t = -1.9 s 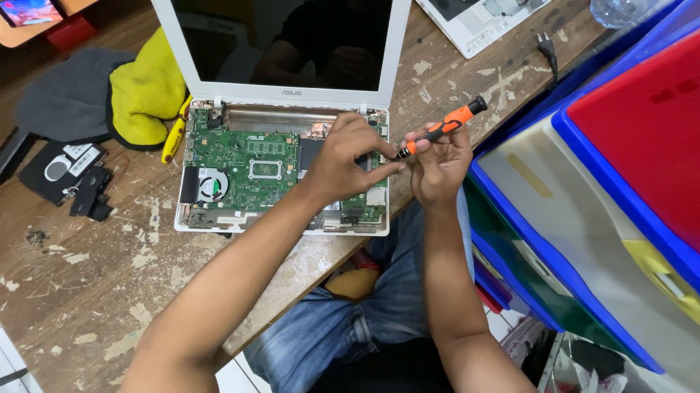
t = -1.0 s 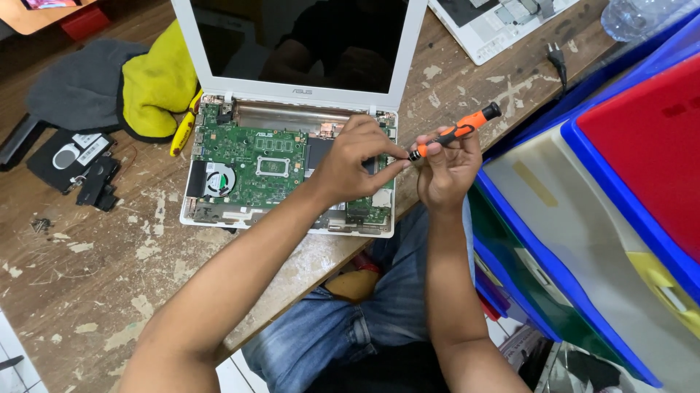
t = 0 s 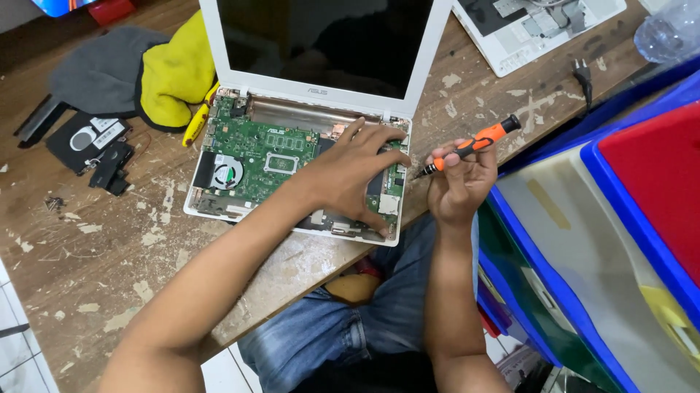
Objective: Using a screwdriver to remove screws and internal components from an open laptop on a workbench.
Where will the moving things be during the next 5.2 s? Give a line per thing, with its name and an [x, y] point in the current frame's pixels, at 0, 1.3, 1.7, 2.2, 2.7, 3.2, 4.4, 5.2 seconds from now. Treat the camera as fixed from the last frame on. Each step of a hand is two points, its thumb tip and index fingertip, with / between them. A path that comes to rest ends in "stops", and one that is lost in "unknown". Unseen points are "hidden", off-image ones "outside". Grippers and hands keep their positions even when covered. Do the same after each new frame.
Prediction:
orange and black screwdriver: [468, 147] [465, 147] [463, 146] [451, 148] [435, 152] [425, 156] [408, 149] [395, 146]
white ASUS laptop with exposed motherboard: [313, 112] [307, 93] stops
left hand: [385, 239]/[407, 164] [368, 227]/[405, 142] [370, 226]/[405, 143] [381, 223]/[407, 137] [388, 151]/[401, 130] [392, 146]/[409, 138] [362, 127]/[376, 134] [368, 130]/[383, 129]
right hand: [451, 153]/[462, 143] [443, 154]/[455, 142] [441, 155]/[452, 143] [430, 157]/[444, 144] [413, 162]/[426, 149] [402, 169]/[414, 151] [382, 160]/[398, 146] [373, 160]/[383, 146]

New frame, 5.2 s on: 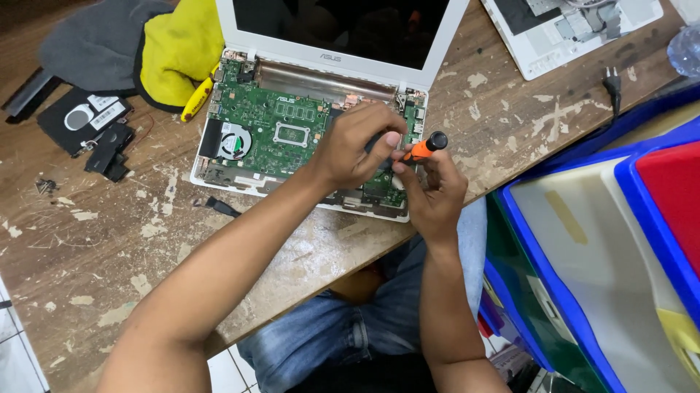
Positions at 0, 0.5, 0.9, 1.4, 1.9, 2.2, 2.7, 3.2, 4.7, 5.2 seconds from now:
orange and black screwdriver: [420, 151] [417, 155] [413, 157] [415, 145] [411, 150] [411, 147] [406, 142] [414, 146] [413, 141] [413, 152]
left hand: [396, 134]/[410, 132] [399, 158]/[416, 123] [402, 167]/[430, 115] [410, 150]/[425, 118] [404, 146]/[434, 132] [407, 141]/[438, 126] [403, 139]/[428, 122] [431, 152]/[433, 133] [410, 150]/[427, 125] [421, 163]/[430, 140]
right hand: [396, 164]/[407, 150] [396, 167]/[408, 155] [391, 166]/[401, 155] [392, 162]/[399, 153] [392, 164]/[396, 161] [390, 161]/[425, 127] [384, 162]/[423, 119] [393, 160]/[399, 159] [401, 163]/[391, 159] [400, 164]/[401, 160]

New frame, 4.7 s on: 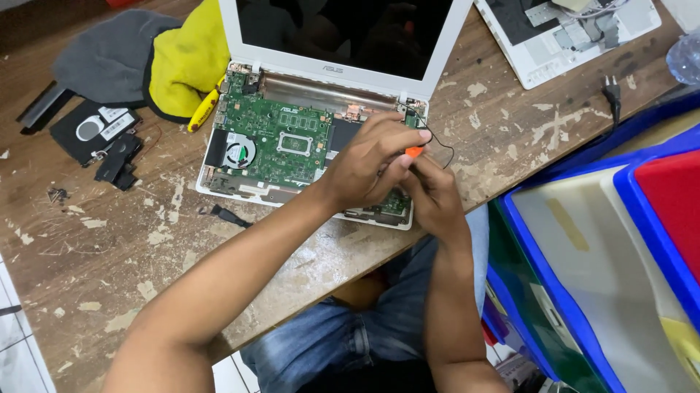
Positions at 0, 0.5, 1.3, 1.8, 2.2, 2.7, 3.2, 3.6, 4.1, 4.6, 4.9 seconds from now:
left hand: [411, 161]/[427, 137] [422, 173]/[430, 151] [417, 177]/[431, 149] [417, 178]/[429, 149] [418, 182]/[431, 152] [419, 184]/[433, 151] [418, 182]/[430, 150] stops
right hand: [402, 172]/[392, 168] [402, 173]/[402, 169] [407, 176]/[405, 176] [407, 177]/[401, 170] [397, 178]/[403, 169] [398, 182]/[403, 165] [403, 181]/[405, 170] [403, 181]/[402, 168] [402, 183]/[399, 168] [406, 181]/[401, 163] [408, 176]/[402, 162]

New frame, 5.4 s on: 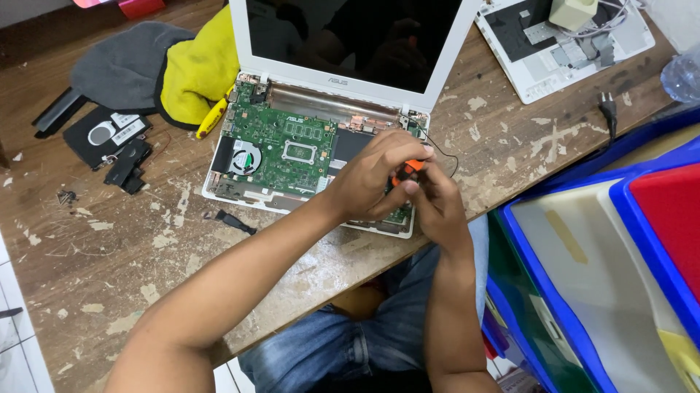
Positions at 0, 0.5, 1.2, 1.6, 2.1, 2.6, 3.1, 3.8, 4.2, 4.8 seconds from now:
left hand: [419, 189]/[431, 154] [417, 189]/[431, 154] [414, 196]/[431, 162] [418, 185]/[436, 169] [413, 183]/[435, 162] [420, 186]/[435, 163] [421, 190]/[440, 162] [417, 192]/[435, 160] stops

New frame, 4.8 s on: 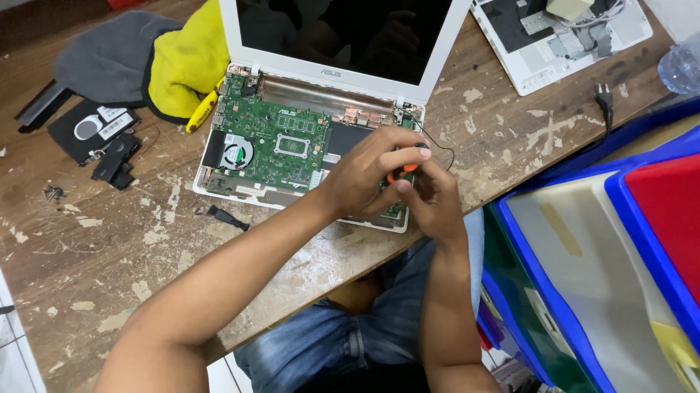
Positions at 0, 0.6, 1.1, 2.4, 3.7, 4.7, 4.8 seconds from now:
right hand: [402, 183]/[398, 166] [403, 185]/[402, 164] [404, 182]/[407, 152] [403, 179]/[400, 167] stops

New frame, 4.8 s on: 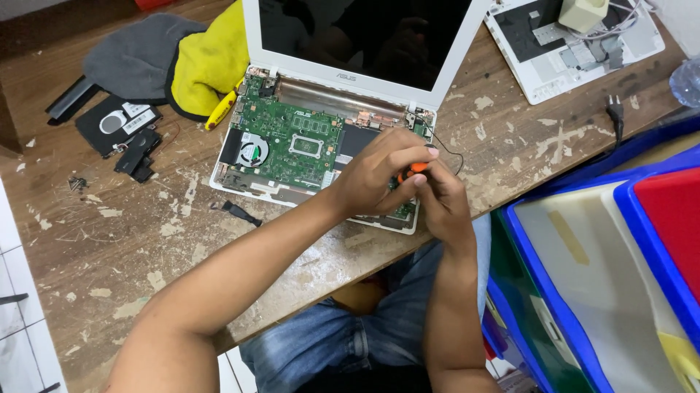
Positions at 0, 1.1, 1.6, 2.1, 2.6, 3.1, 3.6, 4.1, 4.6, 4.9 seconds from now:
left hand: [423, 181]/[436, 153] [420, 178]/[434, 148] [420, 179]/[438, 146] [415, 163]/[430, 130] [428, 171]/[418, 153] [430, 174]/[421, 158] [426, 173]/[424, 161] [421, 170]/[425, 156] [421, 173]/[426, 156] [431, 179]/[422, 162]
right hand: [417, 178]/[410, 172] [413, 177]/[403, 172] [415, 178]/[409, 171] [407, 175]/[400, 166] [407, 177]/[407, 170] [404, 178]/[405, 167] [401, 180]/[400, 172] [405, 176]/[398, 165] [406, 174]/[397, 168] [402, 179]/[401, 166]

